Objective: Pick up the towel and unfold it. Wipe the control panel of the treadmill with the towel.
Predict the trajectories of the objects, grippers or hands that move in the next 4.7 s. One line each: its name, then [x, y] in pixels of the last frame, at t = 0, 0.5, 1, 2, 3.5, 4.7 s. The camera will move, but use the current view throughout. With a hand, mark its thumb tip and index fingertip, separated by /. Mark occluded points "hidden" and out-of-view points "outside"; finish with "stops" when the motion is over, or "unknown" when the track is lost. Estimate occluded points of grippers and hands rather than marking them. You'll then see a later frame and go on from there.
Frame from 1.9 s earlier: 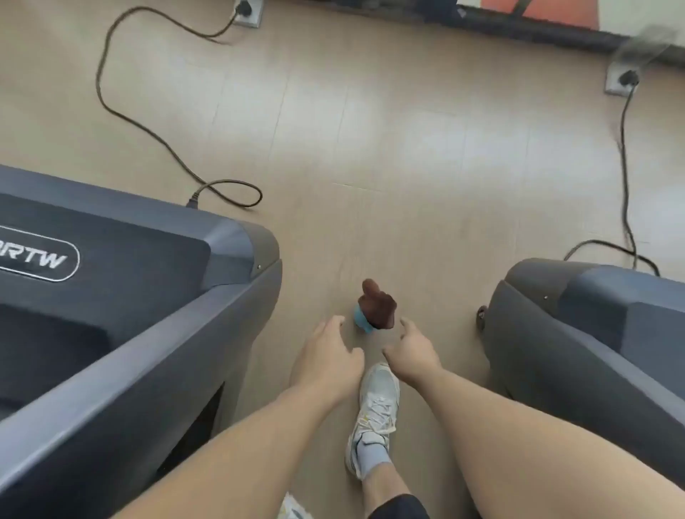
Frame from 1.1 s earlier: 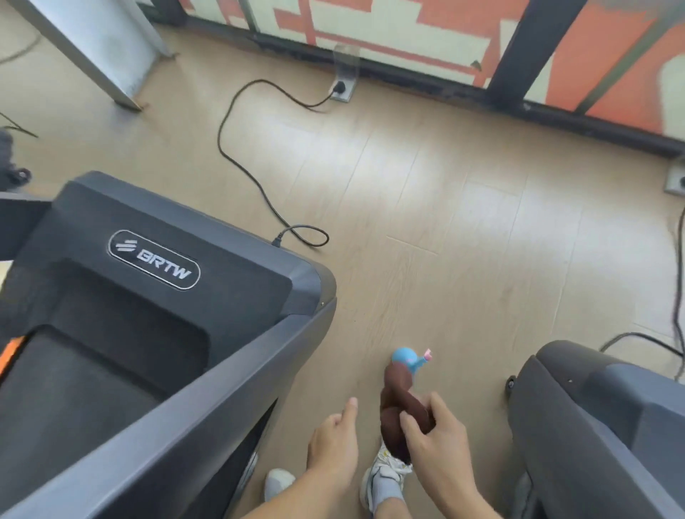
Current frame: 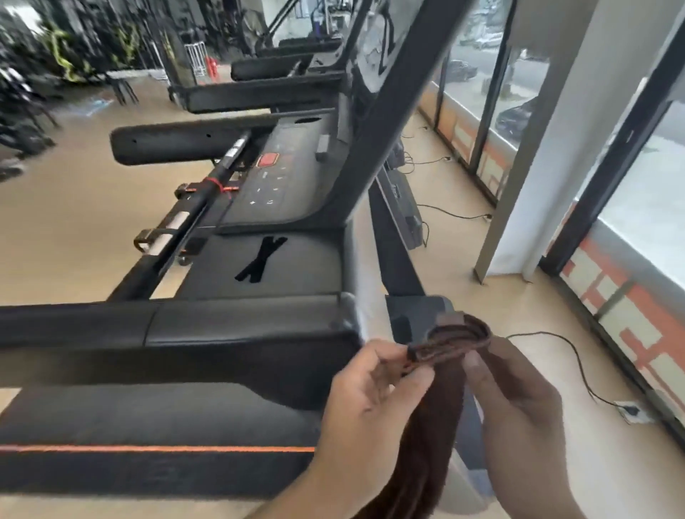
brown towel: [433, 417] [156, 347] [100, 337] [147, 309] [242, 306] [101, 345]
left hand: [431, 374]/[427, 370] [136, 324]/[145, 286] [100, 286]/[93, 236] [121, 277]/[88, 236] [125, 248]/[127, 224] outside
right hand: [451, 363]/[440, 350] [151, 347]/[162, 298] [115, 293]/[88, 291] [184, 233]/[176, 245] [218, 271]/[248, 236] [109, 367]/[107, 306]

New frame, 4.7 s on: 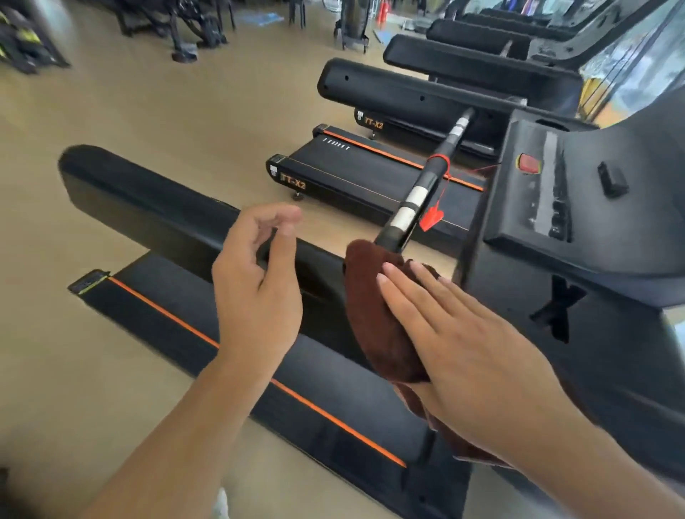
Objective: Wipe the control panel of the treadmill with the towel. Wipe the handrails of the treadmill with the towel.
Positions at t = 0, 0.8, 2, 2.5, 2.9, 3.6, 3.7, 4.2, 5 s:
brown towel: [387, 332] [116, 220] [76, 175] [34, 164] [56, 141] [119, 141] [127, 164] [148, 182] [288, 272]
left hand: [286, 226]/[299, 211] outside/[14, 160] [9, 176]/[19, 164] [51, 105]/[79, 118] [114, 94]/[142, 116] [172, 173]/[186, 176] [149, 184]/[171, 178] [177, 177]/[181, 228] [340, 276]/[325, 325]
right hand: [392, 362]/[385, 282] [57, 198]/[79, 152] [65, 205]/[79, 145] [25, 137]/[61, 160] [38, 134]/[74, 151] [152, 133]/[163, 141] [167, 145]/[194, 144] [157, 163]/[123, 183] [385, 247]/[418, 291]

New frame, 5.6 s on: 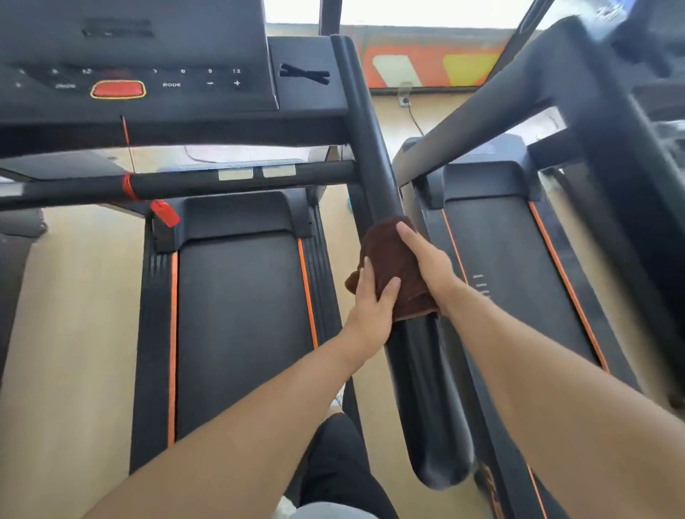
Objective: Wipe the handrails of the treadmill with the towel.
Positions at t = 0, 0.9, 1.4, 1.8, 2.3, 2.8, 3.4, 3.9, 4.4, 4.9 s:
brown towel: [394, 268] [387, 417] [350, 218] [272, 187] [176, 209] [162, 193] [193, 185] [315, 196] [172, 203] [279, 177]
left hand: [395, 275]/[369, 252] [403, 450]/[377, 412] [325, 229]/[312, 232] [241, 215]/[237, 218] [130, 199]/[126, 190] [106, 209]/[94, 198] [147, 181]/[120, 163] [218, 167]/[204, 146] [121, 217]/[102, 201] [202, 181]/[200, 170]
right hand: [396, 230]/[389, 243] [408, 368]/[410, 328] [359, 161]/[350, 147] [253, 137]/[272, 145] [156, 202]/[155, 174] [102, 199]/[159, 198] [174, 194]/[155, 164] [321, 192]/[310, 167] [148, 207]/[135, 171] [263, 206]/[249, 155]

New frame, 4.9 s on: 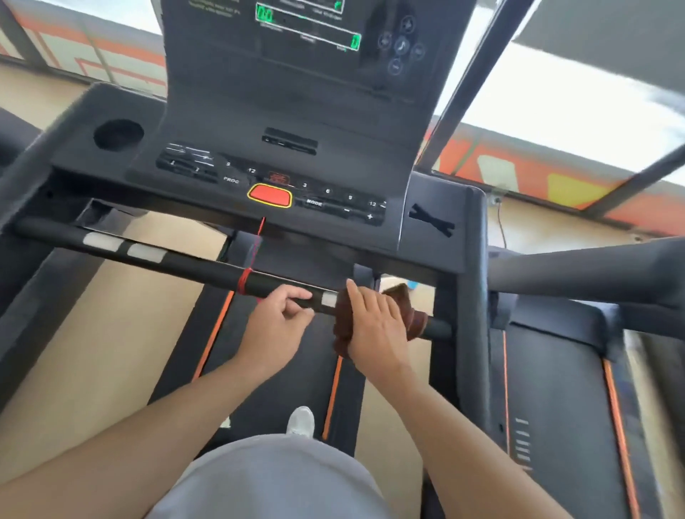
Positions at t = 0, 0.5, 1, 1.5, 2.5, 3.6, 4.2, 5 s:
brown towel: [375, 316] [346, 342] [180, 340] [152, 291] [93, 263] [92, 261] [64, 253] [187, 281]
left hand: [309, 310]/[311, 300] [334, 310]/[333, 314] [178, 282]/[181, 283] [108, 274]/[124, 281] [62, 313]/[70, 314] [83, 287]/[93, 283] outside/[18, 294] [168, 298]/[172, 294]
right hand: [349, 336]/[355, 284] [355, 344]/[345, 317] [197, 340]/[194, 305] [209, 233]/[184, 214] [46, 250]/[93, 262] [90, 262]/[87, 219] [19, 221]/[65, 245] [169, 284]/[186, 281]

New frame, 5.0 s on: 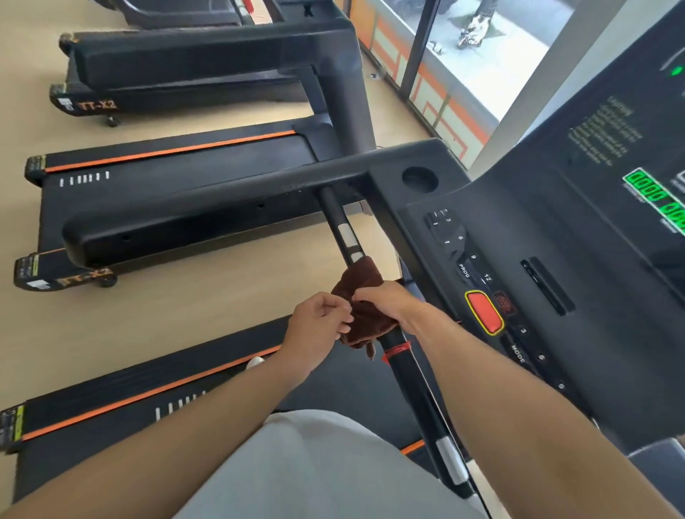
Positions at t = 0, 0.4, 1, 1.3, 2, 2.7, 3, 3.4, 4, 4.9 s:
brown towel: [362, 305] [369, 308] [384, 210] [412, 136] [389, 196] [387, 187] [386, 190] [402, 175] [411, 178] [389, 149]
left hand: [344, 310]/[349, 310] [355, 318]/[347, 301] [358, 222]/[359, 214] [351, 184]/[355, 180] [357, 172]/[359, 172] [357, 164]/[358, 165] [356, 168]/[358, 169] [360, 173]/[361, 173] [356, 173]/[358, 173] [355, 163]/[347, 179]
right hand: [351, 297]/[360, 303] [375, 322]/[385, 284] [403, 195]/[397, 195] [401, 143]/[408, 119] [379, 169]/[408, 195] [388, 162]/[413, 169] [389, 161]/[404, 179] [427, 129]/[445, 128] [397, 170]/[413, 185] [387, 153]/[380, 162]

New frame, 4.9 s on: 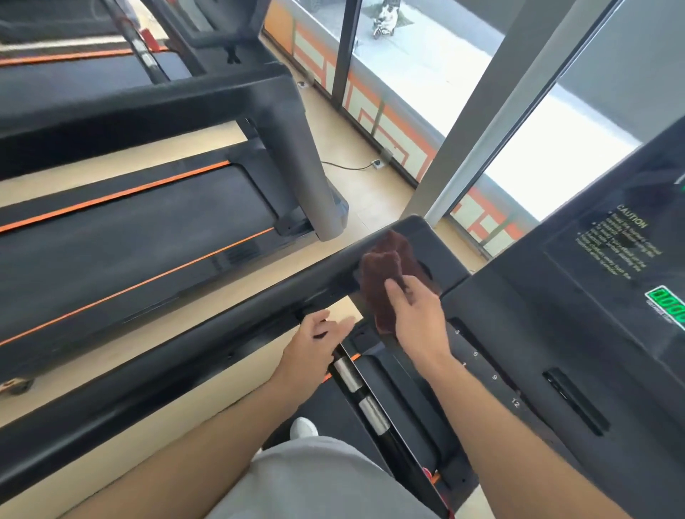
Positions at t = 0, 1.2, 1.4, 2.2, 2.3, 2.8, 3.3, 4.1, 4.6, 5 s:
brown towel: [387, 276] [326, 308] [318, 315] [42, 436] outside outside [115, 400] [21, 461] outside outside
left hand: [356, 316]/[340, 313] [339, 370]/[319, 363] [295, 381]/[281, 372] [33, 500]/[46, 489] outside outside [91, 435]/[95, 423] outside outside outside
right hand: [386, 283]/[379, 291] [313, 276]/[327, 245] [294, 336]/[289, 271] [45, 478]/[28, 417] outside outside [143, 420]/[91, 377] outside outside outside

